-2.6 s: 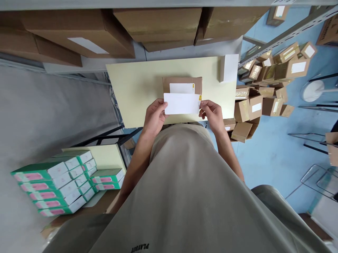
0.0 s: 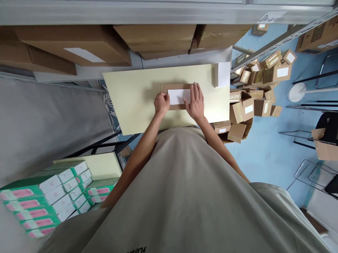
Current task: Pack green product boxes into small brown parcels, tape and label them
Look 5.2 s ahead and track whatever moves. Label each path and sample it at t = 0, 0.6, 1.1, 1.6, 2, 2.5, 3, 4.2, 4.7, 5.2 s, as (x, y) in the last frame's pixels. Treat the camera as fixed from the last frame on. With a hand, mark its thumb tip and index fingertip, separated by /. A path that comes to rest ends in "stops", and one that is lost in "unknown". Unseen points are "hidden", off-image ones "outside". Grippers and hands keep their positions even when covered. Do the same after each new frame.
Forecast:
white shipping label: (178, 96) (188, 95) (185, 95) (169, 91) (218, 104) (246, 130) (253, 128) stops
small sealed brown parcel: (178, 96) (181, 95) (181, 97) (174, 96) (222, 107) (245, 129) (249, 126) stops
green and pink product box: (101, 188) (101, 188) (101, 188) (101, 188) (101, 188) (101, 188) (101, 188) (101, 188) (103, 188) (114, 182)
left hand: (168, 95)/(169, 98) (168, 95)/(171, 98) (165, 96)/(165, 98) (167, 98)/(166, 99) (241, 110)/(236, 103) (277, 137)/(281, 134) (239, 135)/(232, 134) (95, 217)/(103, 207) (113, 190)/(117, 190) (123, 185)/(123, 186)
right hand: (182, 97)/(188, 87) (162, 108)/(171, 93) (164, 109)/(173, 93) (195, 108)/(194, 105) (254, 129)/(246, 123) (256, 140)/(252, 140) (242, 130)/(237, 131) (92, 213)/(98, 204) (104, 191)/(97, 192) (117, 184)/(108, 185)

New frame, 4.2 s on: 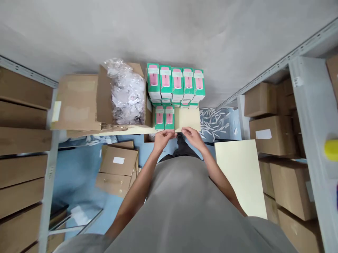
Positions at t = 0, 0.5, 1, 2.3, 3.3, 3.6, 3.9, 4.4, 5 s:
green and pink product box: (170, 117) (169, 117) (173, 126) (255, 183) (267, 185) (272, 186) (281, 193) (277, 190) (281, 197)
left hand: (175, 131)/(174, 132) (171, 130)/(168, 131) (172, 137)/(169, 135) (260, 185)/(254, 175) (280, 180)/(276, 175) (289, 183)/(285, 173) (298, 187)/(291, 178) (289, 189)/(284, 176) (296, 188)/(286, 180)
right hand: (181, 130)/(179, 129) (170, 120)/(167, 112) (174, 132)/(171, 121) (262, 192)/(254, 184) (264, 193)/(255, 185) (267, 193)/(266, 187) (281, 208)/(263, 190) (268, 199)/(275, 196) (281, 216)/(268, 199)

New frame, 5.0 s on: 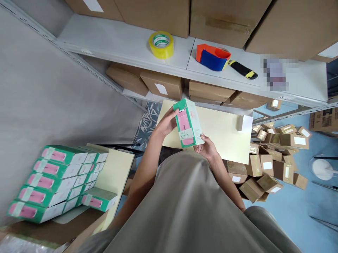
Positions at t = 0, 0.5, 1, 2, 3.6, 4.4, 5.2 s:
green and pink product box: (189, 124) (185, 121) (192, 124) (190, 119) (184, 136) (193, 133) (175, 124)
left hand: (179, 109)/(182, 105) (185, 111)/(178, 104) (177, 111)/(174, 101) (186, 128)/(186, 128) (186, 141)/(183, 131) (188, 136)/(185, 131) (172, 130)/(170, 130)
right hand: (200, 135)/(191, 133) (188, 139)/(194, 126) (200, 133)/(198, 132) (192, 133)/(196, 123) (191, 143)/(193, 124) unknown

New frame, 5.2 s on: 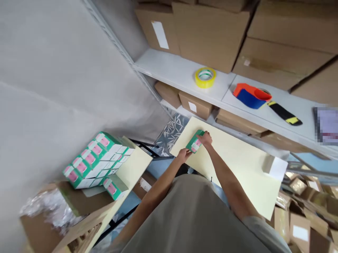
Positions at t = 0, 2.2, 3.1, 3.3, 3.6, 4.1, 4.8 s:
green and pink product box: (196, 142) (195, 130) stops
foldable brown carton with white sticker: hidden outside (183, 183) (212, 173) (224, 165) (227, 164) (225, 157)
left hand: (192, 148)/(190, 147) outside (151, 178)/(152, 169) (187, 154)/(186, 148) (199, 148)/(200, 143) (208, 149)/(208, 146) (209, 160)/(208, 150)
right hand: (197, 135)/(203, 133) outside/(75, 242) (216, 196)/(219, 192) (237, 188)/(237, 185) (242, 180)/(242, 173) (243, 182)/(244, 172) (235, 168)/(248, 159)

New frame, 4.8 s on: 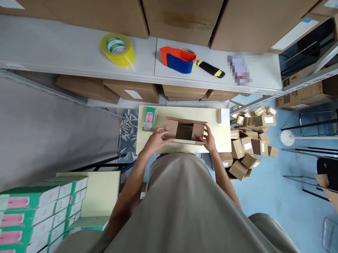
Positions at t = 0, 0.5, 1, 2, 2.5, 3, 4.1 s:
foldable brown carton with white sticker: (185, 131) (183, 130) (183, 128) (183, 125) (181, 120) stops
orange and blue tape dispenser: (178, 60) (178, 60) (178, 60) (178, 60) (178, 60) (176, 75) (187, 128)
left hand: (174, 140)/(170, 132) (170, 131)/(170, 125) (168, 126)/(171, 121) (169, 121)/(166, 120) (166, 83)/(163, 72) (171, 102)/(172, 102) (184, 124)/(183, 119)
right hand: (196, 134)/(204, 122) (200, 130)/(200, 126) (201, 127)/(195, 128) (197, 120)/(196, 121) (185, 79)/(187, 66) (178, 87)/(181, 81) (188, 139)/(189, 134)

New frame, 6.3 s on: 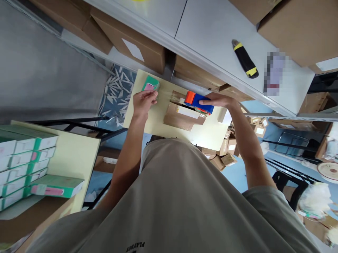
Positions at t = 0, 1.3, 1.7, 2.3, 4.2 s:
orange and blue tape dispenser: hidden (195, 110) (198, 113) (197, 114) (210, 127)
left hand: (159, 90)/(155, 92) (160, 100)/(157, 101) (164, 98)/(161, 99) (171, 105)/(167, 101) unknown

